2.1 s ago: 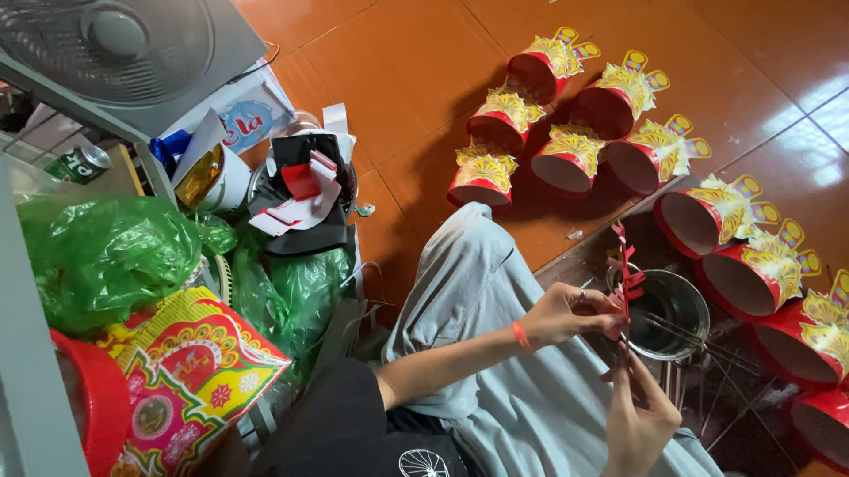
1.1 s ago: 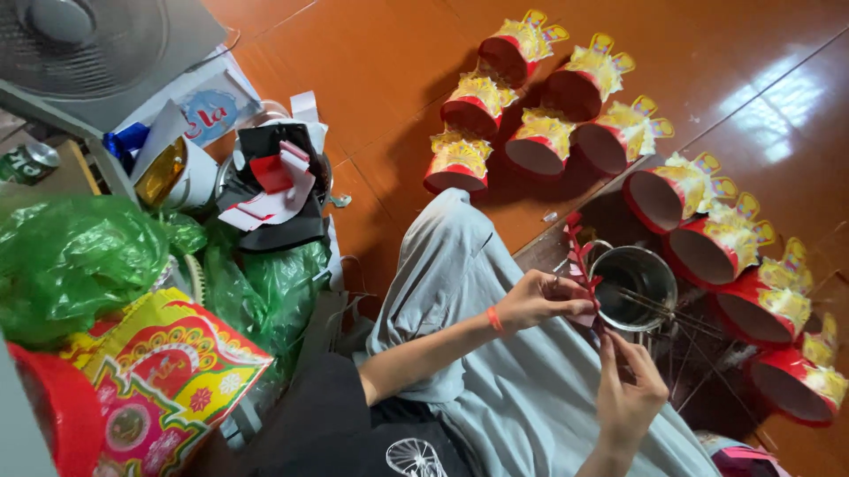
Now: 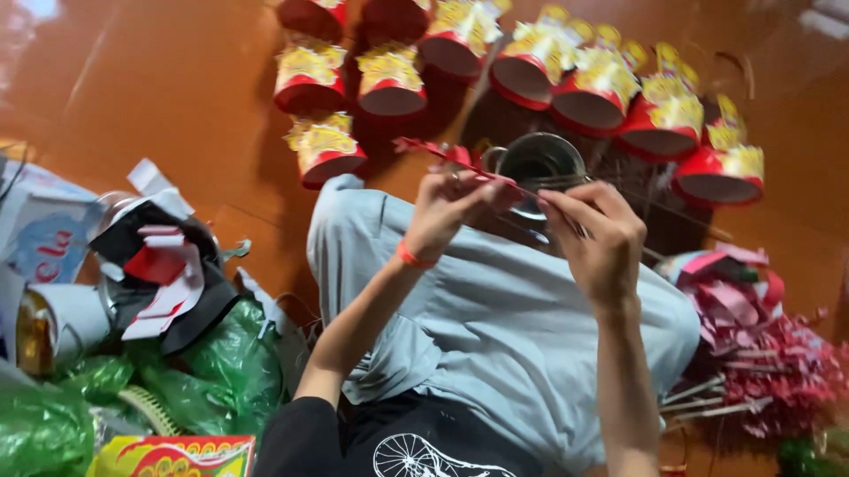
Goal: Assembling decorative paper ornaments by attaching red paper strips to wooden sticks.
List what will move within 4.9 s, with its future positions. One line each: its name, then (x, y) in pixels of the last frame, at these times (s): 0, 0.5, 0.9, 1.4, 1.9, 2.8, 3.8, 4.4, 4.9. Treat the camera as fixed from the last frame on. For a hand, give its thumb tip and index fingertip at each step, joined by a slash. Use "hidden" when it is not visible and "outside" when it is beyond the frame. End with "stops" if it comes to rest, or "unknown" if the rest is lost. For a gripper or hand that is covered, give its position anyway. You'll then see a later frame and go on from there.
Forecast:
wooden stick wrapped in red paper fringe: (501, 183) (512, 184) (506, 186) (500, 187) (496, 190) (495, 194) (479, 198) (444, 151) (448, 146)
left hand: (492, 187)/(504, 183) (494, 183)/(502, 177) (492, 191)/(503, 181) (493, 196)/(504, 186) (496, 201)/(504, 190) (498, 212)/(501, 201) (471, 199)/(477, 195) (427, 154)/(434, 150) (424, 150)/(433, 143)
right hand: (549, 200)/(552, 187) (539, 200)/(542, 186) (536, 203)/(537, 192) (526, 207)/(532, 196) (523, 210)/(527, 204) (523, 215)/(529, 206) (535, 243)/(535, 230) (520, 223)/(537, 236) (531, 220)/(544, 233)

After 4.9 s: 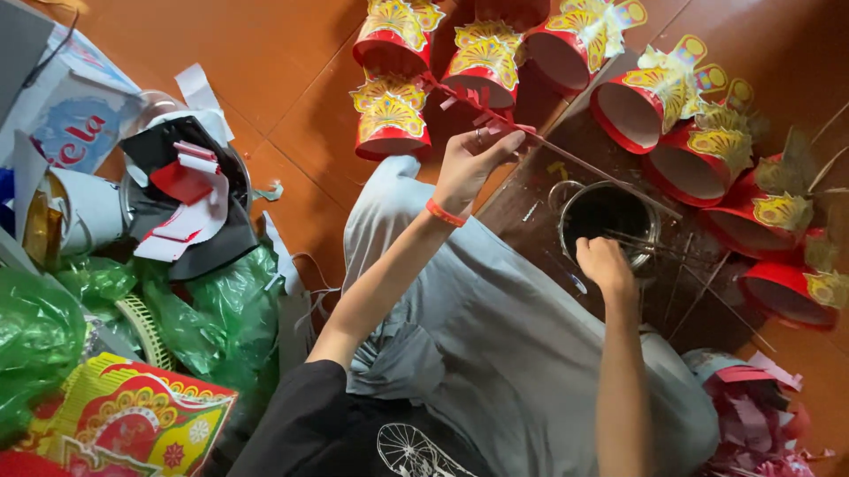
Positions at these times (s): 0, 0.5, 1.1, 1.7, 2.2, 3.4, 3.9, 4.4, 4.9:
wooden stick wrapped in red paper fringe: (541, 140) (575, 173) (600, 210) (591, 203) (583, 199) (574, 198) (596, 213) (825, 455) hidden
left hand: (514, 137)/(525, 132) (550, 170)/(567, 163) (585, 210)/(601, 208) (572, 203)/(582, 208) (574, 204)/(588, 204) (570, 206)/(581, 200) (587, 223)/(598, 220) (531, 235)/(535, 237) (513, 223)/(515, 227)
right hand: (582, 235)/(588, 250) (605, 269)/(600, 240) (606, 262)/(603, 223) (631, 264)/(635, 226) (619, 247)/(626, 231) (593, 240)/(603, 236) (594, 269)/(593, 260) (783, 454)/(772, 440) (727, 395)/(748, 393)

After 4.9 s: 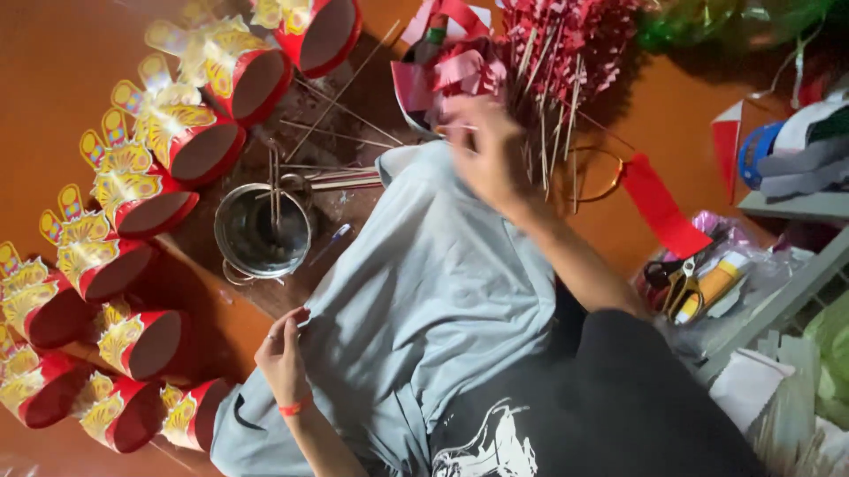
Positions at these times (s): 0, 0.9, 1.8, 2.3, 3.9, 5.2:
left hand: (290, 319)/(300, 309) (300, 316)/(311, 310) (298, 315)/(310, 307) (294, 310)/(312, 298) (290, 302)/(319, 291) (201, 349)/(191, 348)
right hand: (459, 124)/(452, 107) (346, 153)/(365, 141) (366, 166)/(347, 148) (385, 164)/(383, 152) (510, 12)/outside (248, 318)/(207, 296)

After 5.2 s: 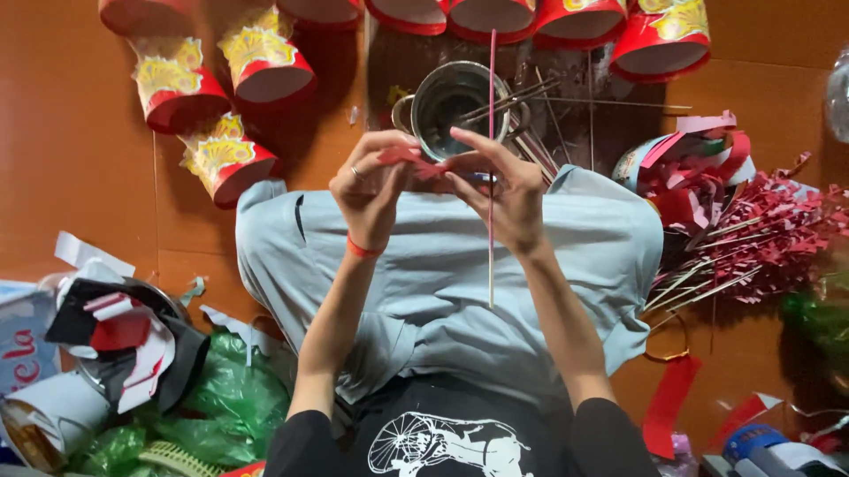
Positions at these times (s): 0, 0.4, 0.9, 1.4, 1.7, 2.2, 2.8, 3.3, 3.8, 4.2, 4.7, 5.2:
thin pink-tinted wooden stick: (491, 170) (485, 180) (490, 173) (495, 170) (488, 169) (485, 180) (471, 180) (461, 198) (465, 196) (464, 196) (471, 195) (512, 204)
red fringed paper strip: (414, 163) (407, 155) (396, 144) (398, 143) (395, 145) (396, 154) (409, 175) (414, 176) (418, 175) stops
left hand: (410, 161)/(409, 153) (389, 142)/(391, 138) (369, 134)/(368, 124) (367, 132)/(370, 124) (365, 133)/(367, 123) (371, 139)/(371, 124) (399, 170)/(395, 151) (404, 174)/(409, 152) (400, 170)/(406, 154) (399, 168)/(404, 153) (408, 164)/(406, 140) (409, 171)/(401, 137)
right hand: (448, 177)/(454, 132) (447, 187)/(451, 138) (454, 186)/(452, 150) (452, 186)/(463, 141) (448, 191)/(467, 144) (447, 195)/(462, 160) (438, 216)/(434, 203) (437, 230)/(430, 214) (446, 227)/(439, 208) (442, 229)/(435, 209) (447, 220)/(440, 204) (495, 190)/(469, 182)

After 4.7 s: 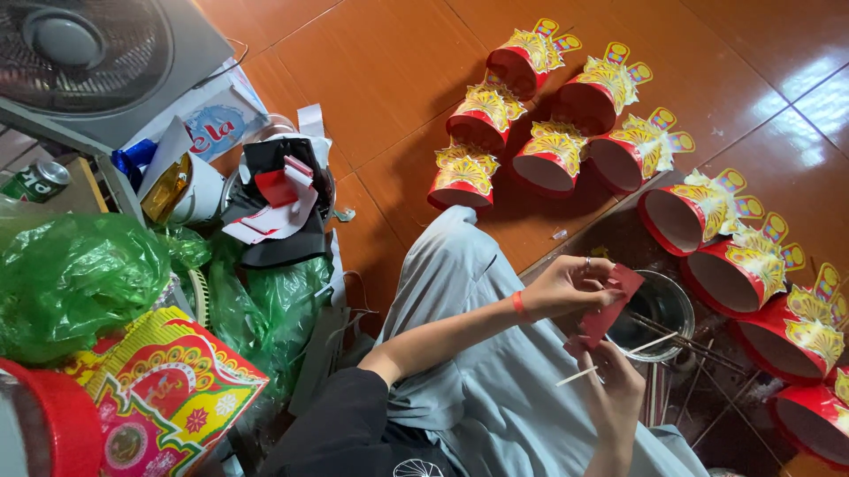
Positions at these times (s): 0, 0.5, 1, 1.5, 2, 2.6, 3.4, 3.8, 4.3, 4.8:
thin pink-tinted wooden stick: (617, 358) (658, 398) (726, 441) (640, 383) (677, 391) (641, 380) (620, 383) (655, 371) (612, 336) (630, 373)
red fringed paper strip: (605, 306) (612, 307) (615, 288) (599, 296) (594, 300) (582, 303) (584, 290) (601, 300) (621, 314) (649, 357)
left hand: (614, 298)/(625, 284) (608, 302)/(622, 278) (611, 282)/(615, 284) (612, 279)/(606, 283) (610, 276)/(618, 280) (604, 273)/(611, 277) (598, 273)/(605, 275) (609, 294)/(619, 297) (615, 307)/(629, 310) (626, 362)/(644, 360)
right hand: (581, 353)/(584, 338) (663, 378)/(631, 350) (736, 414)/(707, 400) (644, 355)/(635, 361) (724, 407)/(681, 389) (648, 385)/(646, 374) (611, 389)/(610, 371) (632, 386)/(636, 367) (596, 382)/(619, 360) (675, 348)/(660, 321)

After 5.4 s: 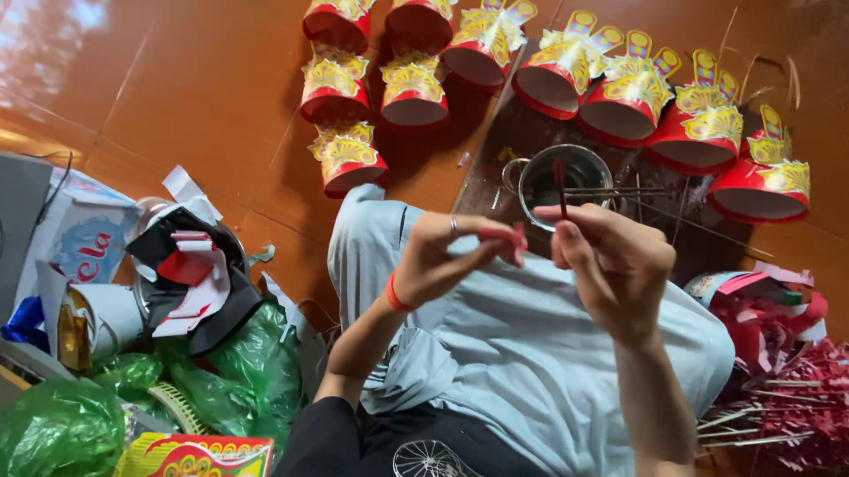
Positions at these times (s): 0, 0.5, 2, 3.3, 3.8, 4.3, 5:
thin pink-tinted wooden stick: (565, 219) (551, 256) (539, 247) (534, 266) (534, 261) stops
red fringed paper strip: (516, 242) (517, 236) (510, 215) (514, 239) (515, 238) (506, 239) (504, 233)
left hand: (504, 250)/(519, 241) (513, 238)/(533, 212) (502, 239)/(504, 227) (496, 257)/(502, 252) stops
right hand: (562, 226)/(546, 213) (560, 272)/(563, 247) (547, 240)/(552, 232) (544, 273)/(541, 242) (553, 268)/(545, 228) (549, 274)/(540, 234) (544, 265)/(528, 242)

